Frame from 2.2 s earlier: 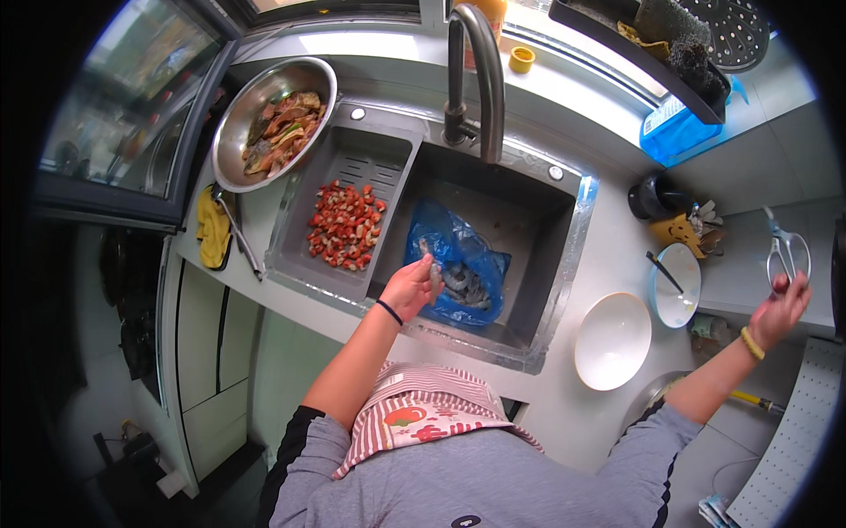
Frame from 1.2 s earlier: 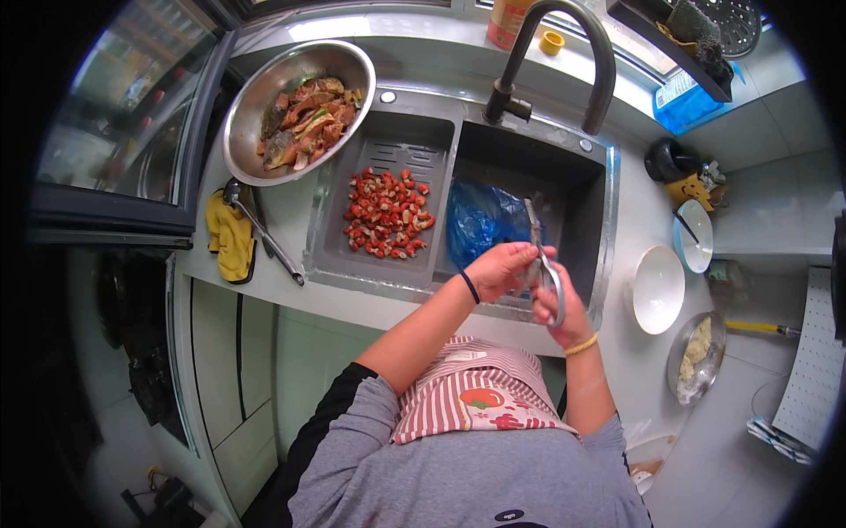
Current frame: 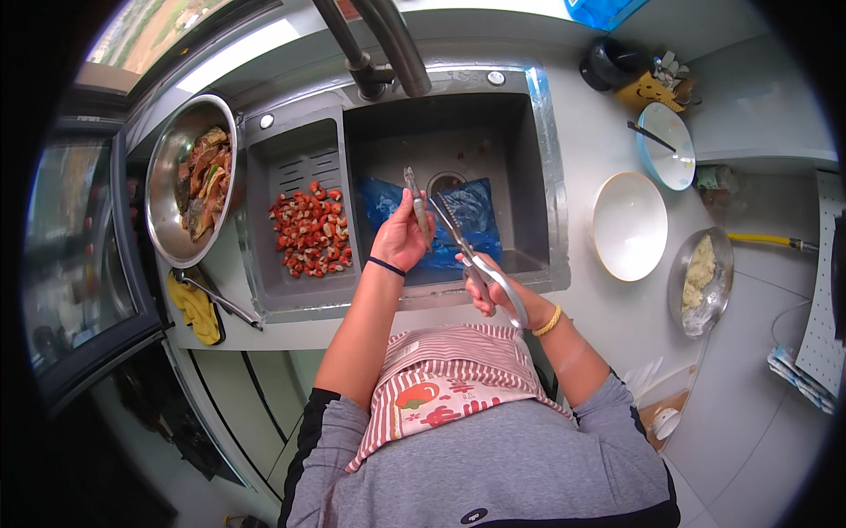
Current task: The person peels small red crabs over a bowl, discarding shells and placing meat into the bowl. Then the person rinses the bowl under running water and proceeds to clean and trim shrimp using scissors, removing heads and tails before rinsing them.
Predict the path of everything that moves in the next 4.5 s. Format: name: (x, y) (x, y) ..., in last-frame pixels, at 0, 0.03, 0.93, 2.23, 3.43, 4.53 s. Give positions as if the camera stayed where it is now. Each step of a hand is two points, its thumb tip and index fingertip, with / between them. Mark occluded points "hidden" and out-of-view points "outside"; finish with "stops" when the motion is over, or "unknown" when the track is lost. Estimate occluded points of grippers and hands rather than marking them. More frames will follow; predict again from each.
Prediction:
silver kitchen scissors: (473, 260) (472, 259) (476, 256) (454, 239) (467, 236) (496, 194)
right hand: (484, 284)/(460, 259) (485, 283)/(457, 261) (510, 272)/(458, 260) (470, 241)/(445, 260) (471, 232)/(465, 262) (473, 210)/(484, 201)

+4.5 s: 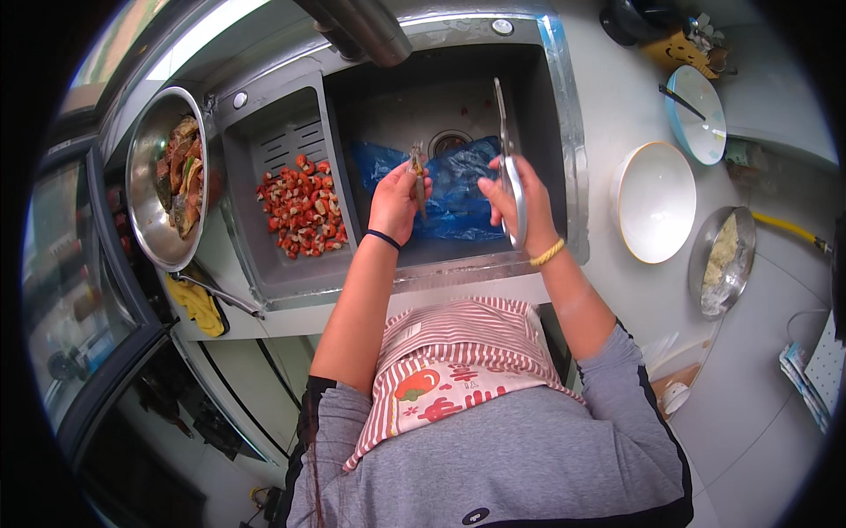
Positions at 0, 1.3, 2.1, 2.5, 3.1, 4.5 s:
silver kitchen scissors: (508, 165) (581, 85) stops
raw gray shrimp: (419, 178) (415, 181) (436, 177) (434, 170) (434, 153) (416, 119)
left hand: (413, 166)/(424, 162) (409, 169)/(419, 162) (427, 173)/(426, 159) (424, 161)/(427, 154) (428, 140)/(435, 137) (408, 104)/(414, 102)
right hand: (481, 184)/(494, 170) (583, 104)/(596, 81) (450, 208)/(459, 198) (446, 199)/(453, 191) (364, 44)/(375, 36) (407, 97)/(407, 76)

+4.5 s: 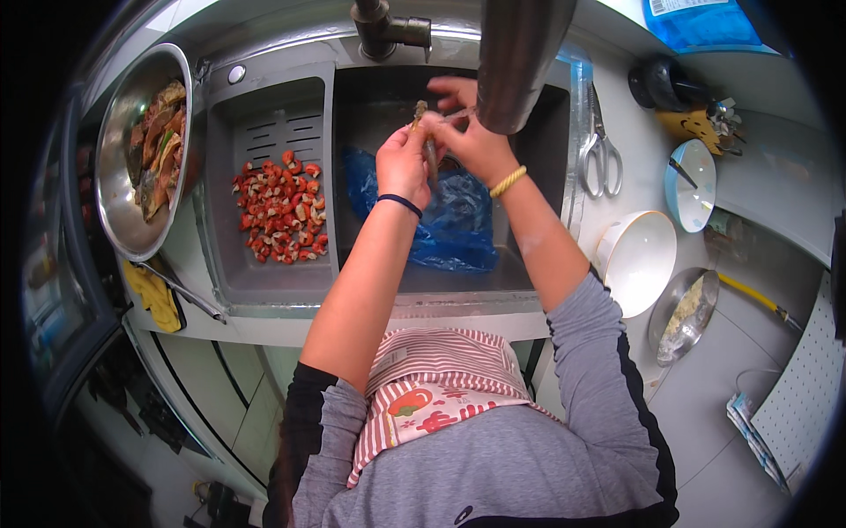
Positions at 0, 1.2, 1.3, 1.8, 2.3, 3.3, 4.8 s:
raw gray shrimp: (428, 141) (430, 165) (429, 167) (427, 169) (430, 171) (423, 167) (417, 157)
left hand: (422, 122)/(427, 121) (423, 141)/(431, 132) (423, 143)/(431, 133) (416, 140)/(427, 133) (425, 148)/(441, 141) (417, 148)/(429, 148) (421, 136)/(421, 136)
right hand: (427, 117)/(432, 93) (437, 144)/(435, 135) (436, 145)/(436, 134) (434, 145)/(434, 137) (440, 148)/(441, 145) (438, 146)/(433, 137) (430, 148)/(430, 131)

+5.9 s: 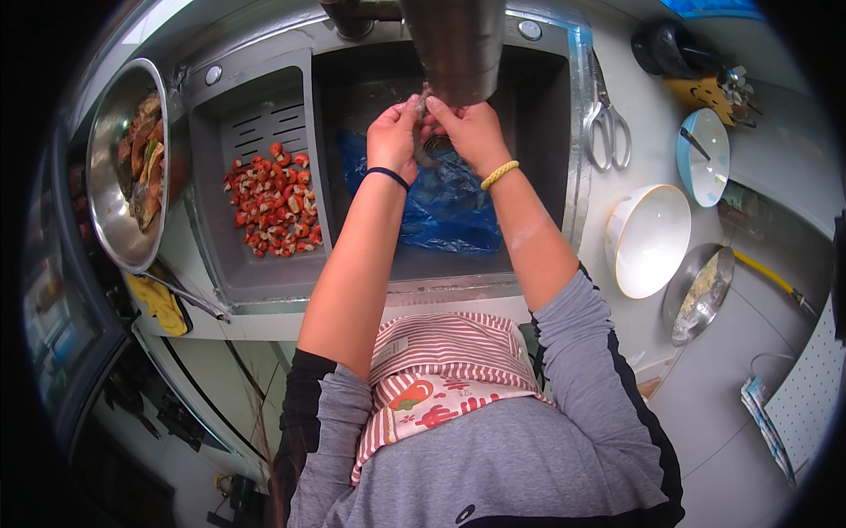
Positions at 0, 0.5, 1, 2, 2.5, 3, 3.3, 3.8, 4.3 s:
raw gray shrimp: (422, 125) (419, 118) (405, 101) (428, 127) (427, 121) (415, 100) (416, 98) (410, 119) (414, 114)
left hand: (416, 100)/(421, 104) (406, 83)/(418, 86) (409, 104)/(403, 93) (420, 122)/(423, 120) (411, 117)/(420, 116) (418, 111)/(410, 95) (415, 114)/(403, 97) (399, 127)/(400, 116) (402, 102)/(415, 98)
right hand: (427, 104)/(426, 91) (420, 100)/(409, 104) (425, 105)/(417, 110) (427, 110)/(430, 115) (426, 101)/(426, 107) (428, 110)/(432, 102) (422, 107)/(433, 102) (408, 120)/(407, 99) (435, 110)/(441, 115)

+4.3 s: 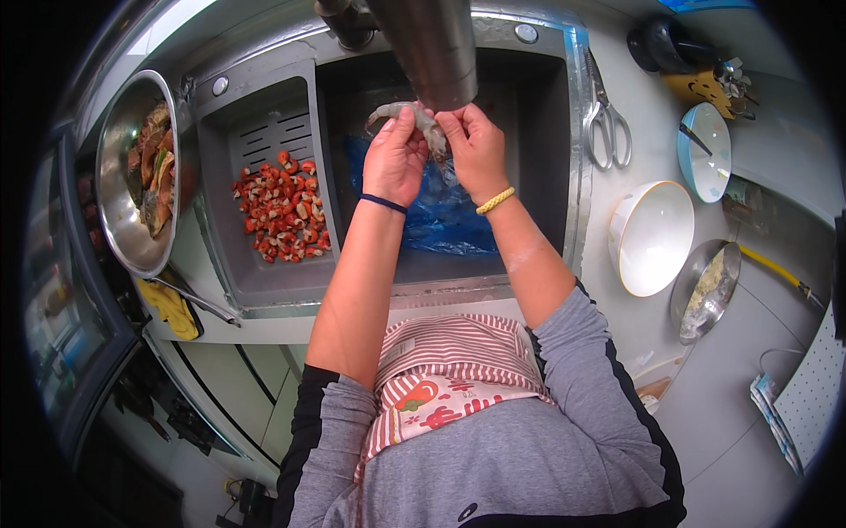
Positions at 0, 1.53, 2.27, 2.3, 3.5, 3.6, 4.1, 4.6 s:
silver kitchen scissors: (604, 110) (604, 110) (604, 110) (604, 110) (522, 266) (517, 273) (526, 274) (525, 280)
raw gray shrimp: (416, 120) (427, 115) (416, 132) (416, 132) (414, 161) (421, 156) (436, 158) (443, 170)
metal faucet handle: (368, 21) (368, 21) (379, 14) (378, 15) (395, 20) stops
left hand: (405, 109)/(416, 105) (414, 88)/(425, 86) (404, 103)/(419, 106) (405, 105)/(419, 106) (396, 130)/(416, 140) (398, 128)/(421, 137) (411, 133)/(440, 137) (420, 140)/(445, 149)
right hand: (436, 115)/(443, 120) (554, 73)/(558, 64) (374, 61)/(406, 5) (378, 64)/(405, 5) (556, 288)/(474, 233) (548, 293)/(467, 245) (548, 283)/(470, 250) (532, 288)/(472, 251)

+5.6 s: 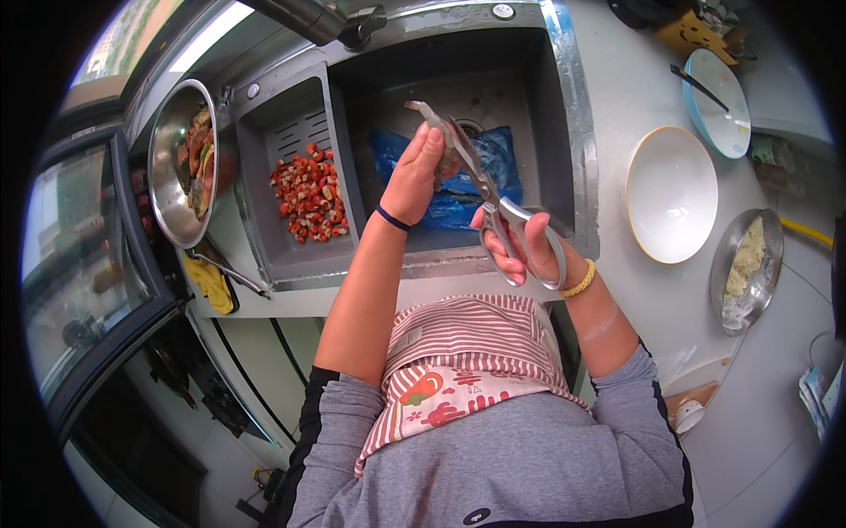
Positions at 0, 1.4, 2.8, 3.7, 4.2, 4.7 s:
silver kitchen scissors: (496, 205) (510, 191) (580, 83) stops
raw gray shrimp: (438, 131) (439, 151) (455, 156) (456, 152) (461, 159) (464, 158)
left hand: (436, 128)/(457, 140) (440, 157)/(446, 172) (443, 148)/(474, 150) (447, 158)/(482, 159) (445, 148)/(476, 146) (462, 155)/(474, 142)
right hand: (549, 215)/(480, 231) (510, 208)/(510, 210) (467, 174)/(460, 149) (471, 170)/(475, 159) (479, 167)/(489, 171) (484, 165)/(492, 167)

